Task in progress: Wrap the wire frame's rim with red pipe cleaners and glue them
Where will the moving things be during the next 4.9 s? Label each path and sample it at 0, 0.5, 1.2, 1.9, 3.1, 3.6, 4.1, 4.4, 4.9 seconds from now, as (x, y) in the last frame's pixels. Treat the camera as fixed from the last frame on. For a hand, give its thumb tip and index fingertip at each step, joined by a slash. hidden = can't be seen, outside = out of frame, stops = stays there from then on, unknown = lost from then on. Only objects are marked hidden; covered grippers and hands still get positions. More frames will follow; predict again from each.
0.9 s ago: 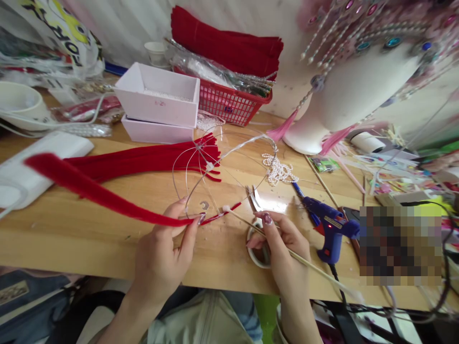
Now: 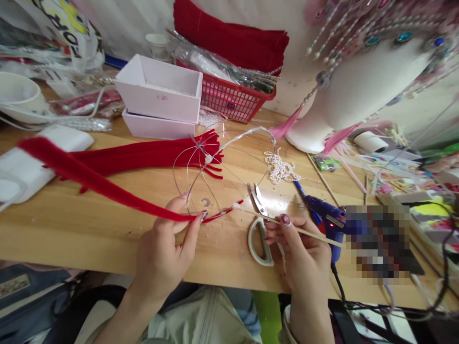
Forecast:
single red pipe cleaner: (123, 197) (123, 196) (124, 194) (118, 193) (117, 198) (117, 200) (118, 202) (118, 201) (113, 203)
glue-tipped wooden stick: (294, 228) (293, 230) (292, 226) (298, 266) (286, 275) (285, 272) (284, 268) (280, 269) (277, 259)
right hand: (279, 218)/(279, 224) (275, 216)/(275, 228) (284, 215)/(279, 225) (288, 247)/(279, 256) (270, 257)/(260, 260) (272, 261)/(261, 261) (267, 250)/(259, 252) (267, 248)/(257, 259) (271, 243)/(256, 247)

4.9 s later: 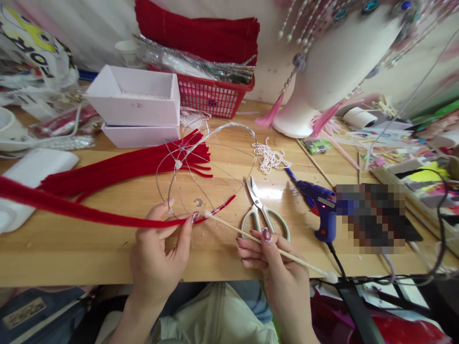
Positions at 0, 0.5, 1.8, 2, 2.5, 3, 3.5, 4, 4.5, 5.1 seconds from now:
round wire frame: (202, 170) (203, 171) (204, 172) (204, 172) (204, 171) (203, 174) (180, 171) (215, 166) (216, 174) (218, 172)
single red pipe cleaner: (99, 217) (99, 213) (102, 215) (102, 215) (116, 216) (128, 217) (93, 252) (110, 211) (161, 233) (167, 233)
glue-tipped wooden stick: (269, 247) (268, 244) (269, 245) (276, 237) (363, 233) (263, 160) (247, 173) stops
left hand: (189, 219)/(167, 203) (190, 218)/(170, 205) (191, 217)/(171, 205) (191, 217)/(170, 204) (190, 219)/(170, 204) (189, 221)/(170, 207) (179, 226)/(169, 220) (179, 219)/(137, 172) (206, 240)/(189, 232) (205, 234)/(204, 243)
right hand: (261, 232)/(250, 238) (263, 228)/(250, 238) (270, 232)/(268, 256) (286, 228)/(277, 249) (416, 271)/(343, 249) (279, 176)/(277, 145) (254, 180)/(254, 171) (263, 196)/(263, 205) (258, 203)/(257, 214) (255, 209)/(258, 218)

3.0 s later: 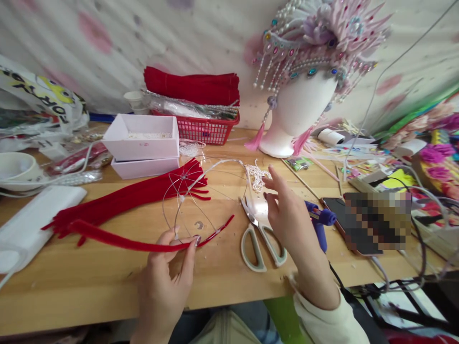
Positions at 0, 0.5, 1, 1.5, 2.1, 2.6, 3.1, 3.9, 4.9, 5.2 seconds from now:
round wire frame: (202, 199) (183, 198) (213, 193) (214, 198) (215, 196) (214, 198) (216, 196) (220, 197) (218, 247) (224, 230)
single red pipe cleaner: (136, 246) (109, 281) (130, 239) (168, 258) (173, 257) (181, 256) (167, 256) (181, 243) (219, 178) (193, 151)
glue-tipped wooden stick: (254, 182) (241, 194) stops
left hand: (192, 245)/(174, 232) (184, 250)/(175, 245) (185, 243)/(150, 204) (209, 262)/(192, 255) (208, 256)/(207, 265) (202, 248)/(207, 273) (212, 257)/(211, 267) (166, 258)/(166, 300) (238, 185)/(234, 203) (213, 167)/(213, 170)
right hand: (268, 196)/(263, 169) (246, 201)/(247, 193) (255, 215)/(257, 223) (251, 222)/(253, 232) (250, 227)/(254, 236) (250, 232)/(253, 240) (251, 229)/(256, 237) (253, 222)/(256, 230) (249, 198)/(243, 191) (260, 195)/(253, 192)

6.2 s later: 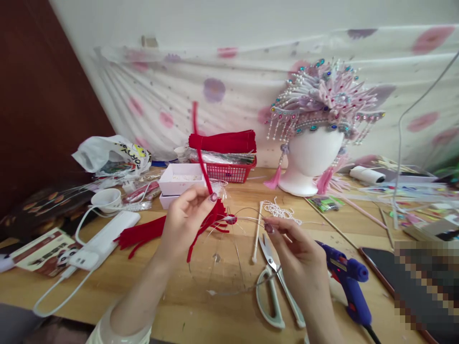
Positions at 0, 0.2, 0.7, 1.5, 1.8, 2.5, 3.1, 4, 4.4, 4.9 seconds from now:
round wire frame: (232, 245) (232, 246) (231, 244) (234, 243) (235, 243) (246, 232) (243, 242) (243, 238) (245, 236) (251, 240)
single red pipe cleaner: (209, 186) (205, 190) (226, 188) (233, 196) (236, 194) (259, 184) (242, 196) (252, 181) (250, 181) (259, 181)
left hand: (217, 196)/(217, 198) (217, 200)/(216, 201) (224, 195)/(224, 197) (187, 175)/(192, 178) (170, 181)/(168, 184) (184, 218)/(185, 208) (218, 206)/(220, 188) (261, 193)/(256, 203) (255, 186)/(254, 200) (261, 192)/(260, 203)
right hand: (269, 228)/(263, 223) (269, 228)/(263, 223) (268, 228)/(262, 224) (272, 225)/(266, 222) (273, 224)/(266, 221) (291, 222)/(288, 217) (283, 227)/(278, 222) (287, 231)/(285, 227) (293, 244)/(292, 229) (362, 276)/(389, 266)

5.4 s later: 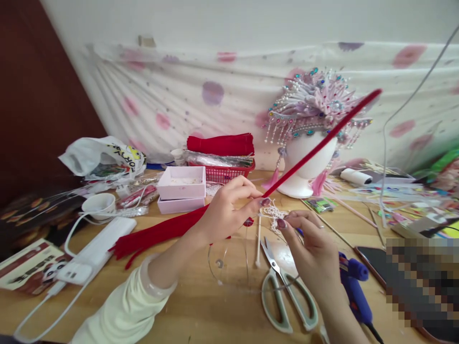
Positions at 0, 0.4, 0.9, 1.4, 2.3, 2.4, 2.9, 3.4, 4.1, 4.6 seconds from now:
round wire frame: (250, 248) (255, 233) (257, 233) (258, 233) (251, 235) (249, 239) (248, 252) (250, 221) (253, 230) (253, 230)
single red pipe cleaner: (280, 182) (272, 179) (291, 190) (285, 194) (287, 203) (280, 207) (268, 215) (280, 194) (292, 200) (292, 200)
left hand: (268, 201)/(268, 206) (260, 194)/(261, 199) (246, 196)/(247, 201) (246, 198)/(245, 203) (241, 181)/(230, 180) (239, 178)/(231, 179) (214, 197)/(215, 206) (227, 219)/(214, 200) outside outside
right hand: (280, 221)/(280, 232) (273, 218)/(276, 233) (275, 216)/(278, 230) (277, 215)/(280, 230) (290, 222)/(293, 244) (288, 225)/(291, 246) (289, 226)/(288, 243) (291, 219)/(276, 217) outside outside

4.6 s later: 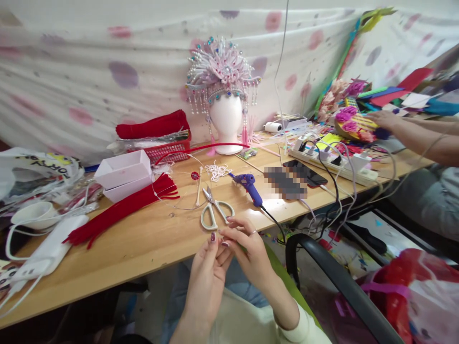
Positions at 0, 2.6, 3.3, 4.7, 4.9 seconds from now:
round wire frame: (194, 183) (194, 183) (187, 191) (187, 175) (187, 173)
single red pipe cleaner: (201, 148) (201, 148) (195, 145) (181, 128) (181, 126)
left hand: (224, 236)/(225, 234) (186, 196)/(189, 201) (191, 143)/(198, 150) (179, 133)/(188, 138) (180, 133)/(185, 140)
right hand: (228, 239)/(218, 235) (269, 183)/(265, 205) (199, 166)/(193, 167) (239, 183)/(252, 182) (238, 177)/(245, 187)

